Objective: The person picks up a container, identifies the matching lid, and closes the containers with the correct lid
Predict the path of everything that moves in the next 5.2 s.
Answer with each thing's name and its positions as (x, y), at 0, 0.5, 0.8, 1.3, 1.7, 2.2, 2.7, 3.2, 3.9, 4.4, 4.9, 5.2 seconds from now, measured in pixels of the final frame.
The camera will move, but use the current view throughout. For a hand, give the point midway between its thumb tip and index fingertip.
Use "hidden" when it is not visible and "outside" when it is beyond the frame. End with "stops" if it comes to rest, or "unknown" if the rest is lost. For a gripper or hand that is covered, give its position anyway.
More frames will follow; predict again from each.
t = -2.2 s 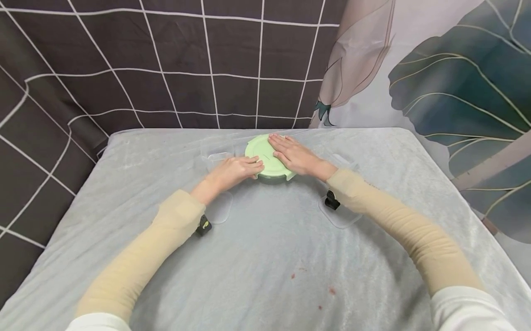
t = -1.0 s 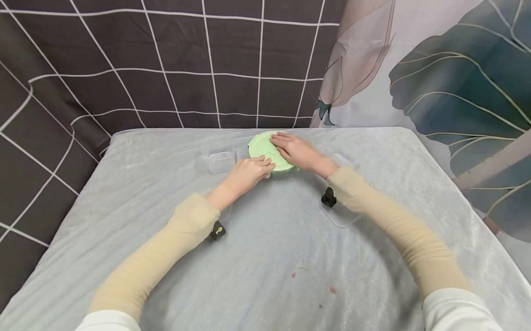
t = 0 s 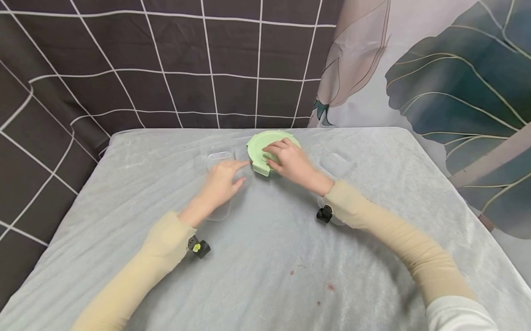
clear square plastic lid: (216, 205) (216, 205) (216, 205) (216, 205) (216, 205) (214, 204) (218, 204) (226, 203) (232, 184) (226, 171) (221, 156) (217, 147)
left hand: (250, 170) (223, 160) (212, 153) (210, 148) (212, 150) (214, 151) (215, 154) (215, 157) stops
right hand: (267, 155) (248, 164) (235, 170) (223, 182) (220, 191) (220, 196) (227, 194) (235, 191) (243, 175) (243, 162) (244, 147) (241, 141)

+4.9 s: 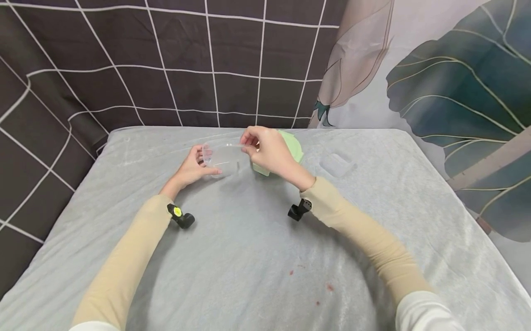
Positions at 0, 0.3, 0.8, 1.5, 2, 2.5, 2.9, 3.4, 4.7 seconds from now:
right hand: (246, 146) (242, 140) (233, 146) (232, 157) (229, 161) (225, 159) (221, 151) (221, 152) (207, 155)

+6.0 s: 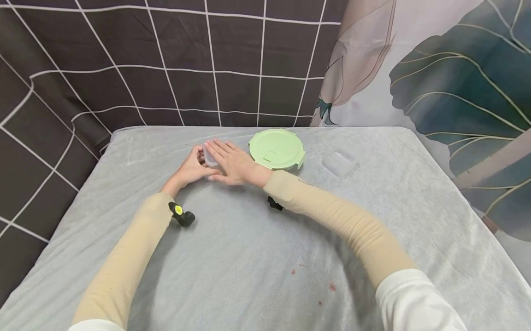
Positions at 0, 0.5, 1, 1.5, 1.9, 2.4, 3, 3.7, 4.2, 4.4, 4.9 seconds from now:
left hand: (215, 160) (216, 159) (216, 160) (214, 160) (212, 167) (227, 188) (283, 196) (320, 187) (333, 168) (337, 163) (338, 154)
right hand: (209, 161) (210, 163) (211, 162) (220, 162) (237, 158) (266, 161) (303, 171) (337, 179) (346, 190) stops

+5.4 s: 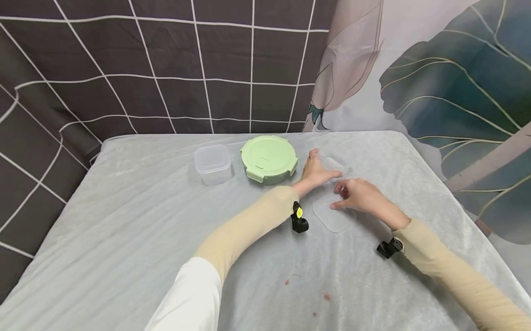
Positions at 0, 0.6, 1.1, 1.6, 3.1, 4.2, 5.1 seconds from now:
clear square plastic lid: (334, 212) (334, 212) (337, 211) (342, 206) (334, 155) (332, 161) (332, 161)
right hand: (339, 202) (340, 202) (342, 196) (345, 190) (356, 147) (332, 166) (334, 168)

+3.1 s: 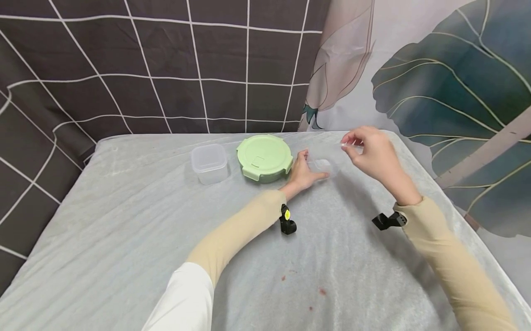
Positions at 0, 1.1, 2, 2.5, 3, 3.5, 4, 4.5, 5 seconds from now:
right hand: (349, 145) (327, 164) (328, 167) (316, 154) stops

